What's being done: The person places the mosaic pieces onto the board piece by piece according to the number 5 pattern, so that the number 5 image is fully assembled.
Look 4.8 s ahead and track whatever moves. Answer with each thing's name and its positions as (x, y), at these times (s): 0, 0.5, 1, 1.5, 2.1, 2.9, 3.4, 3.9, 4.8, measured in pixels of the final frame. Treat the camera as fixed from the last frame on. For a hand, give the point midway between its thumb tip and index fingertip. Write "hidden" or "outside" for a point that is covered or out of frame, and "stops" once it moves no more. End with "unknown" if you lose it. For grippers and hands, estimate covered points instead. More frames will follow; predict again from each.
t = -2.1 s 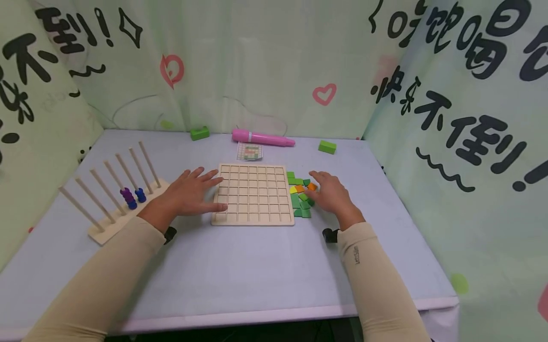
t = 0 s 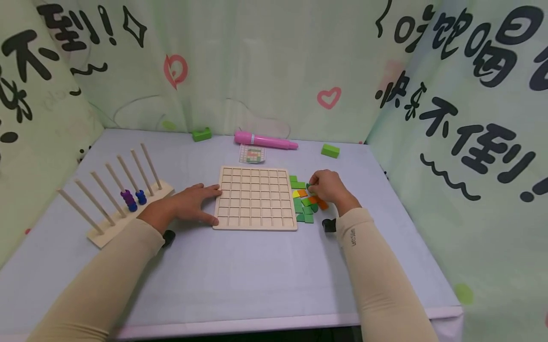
dark green curved tile: (309, 186) (293, 182) (276, 178) (255, 179) (245, 179) stops
right hand: (316, 187) (299, 179) (283, 176) (263, 176) (254, 175) (253, 176) (260, 177) (283, 180) (308, 190)

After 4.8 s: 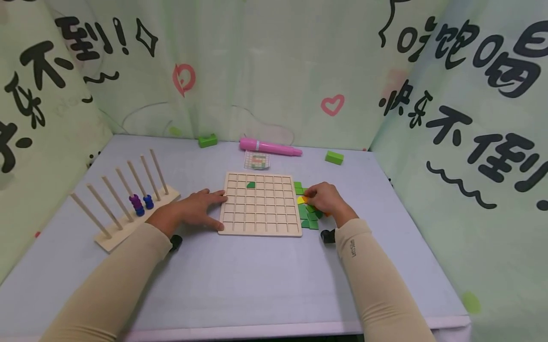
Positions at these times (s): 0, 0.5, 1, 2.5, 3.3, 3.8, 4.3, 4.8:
orange square tile: (306, 199) (308, 199) (309, 200) (257, 191) (249, 192) stops
right hand: (312, 196) (314, 199) (315, 199) (266, 189) (258, 190) (258, 190) (260, 191) (271, 192)

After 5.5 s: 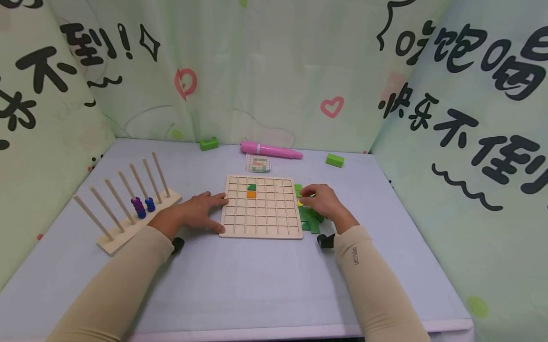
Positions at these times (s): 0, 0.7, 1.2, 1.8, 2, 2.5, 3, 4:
orange square tile: (326, 206) (326, 206) (325, 206) (324, 204) (320, 199) (296, 197) (269, 197) (250, 202)
right hand: (306, 196) (332, 203) (331, 206) (329, 203) (326, 199) (303, 195) (277, 195) (260, 199)

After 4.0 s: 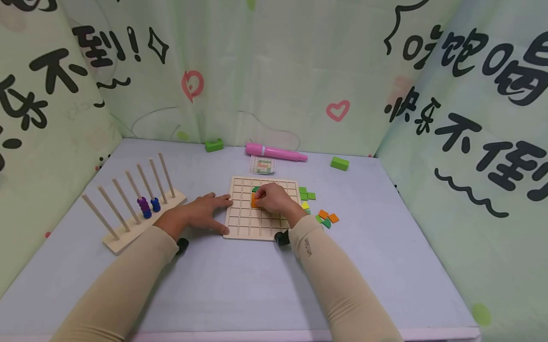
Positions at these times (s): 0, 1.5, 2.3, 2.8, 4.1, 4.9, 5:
orange square tile: (324, 214) (324, 214) (324, 214) (323, 213) (281, 201) (265, 204) (265, 204)
right hand: (264, 201) (299, 203) (328, 211) (330, 213) (289, 200) (273, 202) (273, 202)

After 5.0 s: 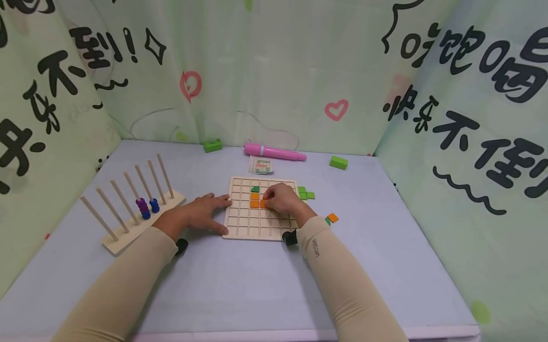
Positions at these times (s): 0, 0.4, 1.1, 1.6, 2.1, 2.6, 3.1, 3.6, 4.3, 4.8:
orange square tile: (333, 218) (333, 218) (333, 218) (333, 218) (333, 218) (332, 216) (331, 215) (313, 207) (283, 204) (274, 204)
right hand: (272, 201) (272, 200) (296, 201) (322, 206) (337, 213) (339, 217) (338, 213) (320, 205) (291, 202) (283, 202)

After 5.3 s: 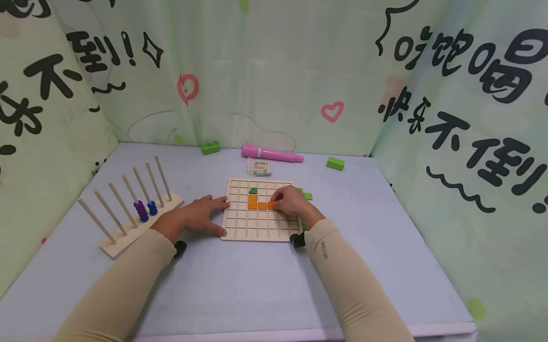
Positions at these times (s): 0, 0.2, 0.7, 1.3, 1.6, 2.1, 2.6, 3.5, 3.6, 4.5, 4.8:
light green square tile: (299, 190) (299, 190) (299, 190) (299, 190) (299, 190) (300, 192) (301, 193) (279, 191) (274, 191) (262, 192) (261, 192)
right hand: (279, 203) (279, 204) (280, 201) (303, 188) (307, 188) (307, 189) (308, 191) (286, 189) (282, 189) (271, 189) (271, 188)

